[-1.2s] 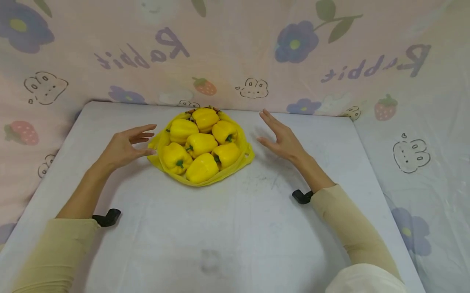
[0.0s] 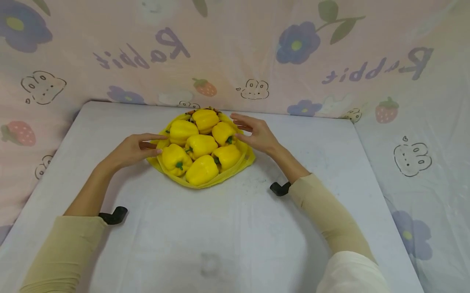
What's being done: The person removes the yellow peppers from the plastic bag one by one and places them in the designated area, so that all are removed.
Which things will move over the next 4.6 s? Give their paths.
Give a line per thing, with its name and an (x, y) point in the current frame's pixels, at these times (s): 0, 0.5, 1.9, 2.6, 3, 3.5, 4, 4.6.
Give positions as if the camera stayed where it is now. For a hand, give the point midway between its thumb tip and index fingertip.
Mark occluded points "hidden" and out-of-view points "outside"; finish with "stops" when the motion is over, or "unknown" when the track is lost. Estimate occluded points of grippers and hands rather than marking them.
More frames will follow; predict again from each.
yellow bell pepper: (224, 133) (224, 133) (224, 133) (227, 129) (233, 124) (246, 119) (258, 118) (268, 118)
right hand: (234, 126) (228, 129) (221, 129) (225, 125) (232, 119) (245, 114) (259, 112) (269, 110)

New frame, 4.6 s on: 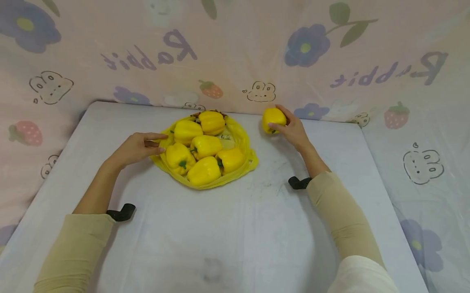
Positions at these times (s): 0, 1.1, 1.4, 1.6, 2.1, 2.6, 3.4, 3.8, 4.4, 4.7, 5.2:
right hand: (275, 113) (282, 113) (281, 113) (281, 112) (285, 108) (281, 108) (264, 123) (254, 133) (243, 142) (239, 149) (231, 155)

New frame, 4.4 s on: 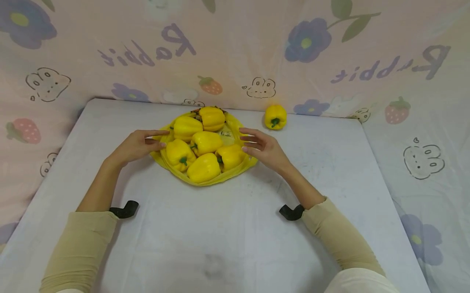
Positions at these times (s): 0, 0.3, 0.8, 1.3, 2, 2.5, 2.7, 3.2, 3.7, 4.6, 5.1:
yellow bell pepper: (231, 156) (231, 156) (231, 156) (230, 156) (231, 155) (235, 148) (238, 144) (248, 134) (262, 124) (289, 112) (301, 111)
right hand: (243, 139) (239, 145) (231, 152) (229, 152) (229, 152) (234, 144) (236, 141) (248, 132) (264, 121) (293, 108) (306, 105)

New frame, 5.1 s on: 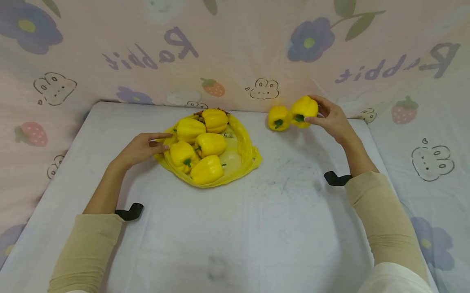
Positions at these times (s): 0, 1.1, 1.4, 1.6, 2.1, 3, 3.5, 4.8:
yellow bell pepper: (304, 112) (303, 122) stops
right hand: (310, 106) (309, 115) (310, 114) (311, 115) (314, 108) (296, 97) (276, 101) (230, 109)

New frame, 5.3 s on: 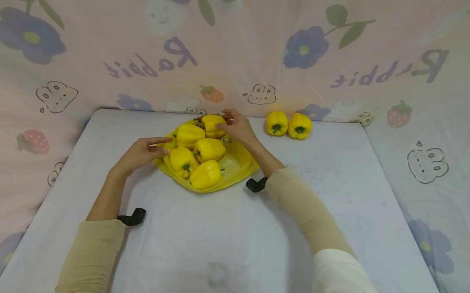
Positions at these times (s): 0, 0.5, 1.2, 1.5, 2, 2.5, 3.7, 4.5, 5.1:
yellow bell pepper: (214, 125) (213, 125) (213, 126) (213, 123) (219, 118) (230, 112) (270, 116) (304, 118) (322, 121)
right hand: (221, 117) (216, 118) (216, 120) (217, 117) (221, 111) (233, 107) (274, 110) (310, 112) (331, 117)

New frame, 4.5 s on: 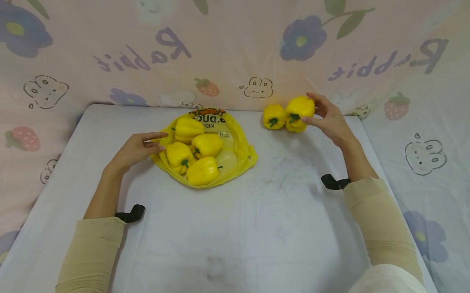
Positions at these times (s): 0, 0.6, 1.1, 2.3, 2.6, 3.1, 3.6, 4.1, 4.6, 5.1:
yellow bell pepper: (300, 111) (318, 114) (322, 117) (319, 125) stops
right hand: (307, 105) (328, 109) (333, 112) (329, 119) (328, 118) (327, 116) (331, 108) (318, 103) (293, 112) (264, 119)

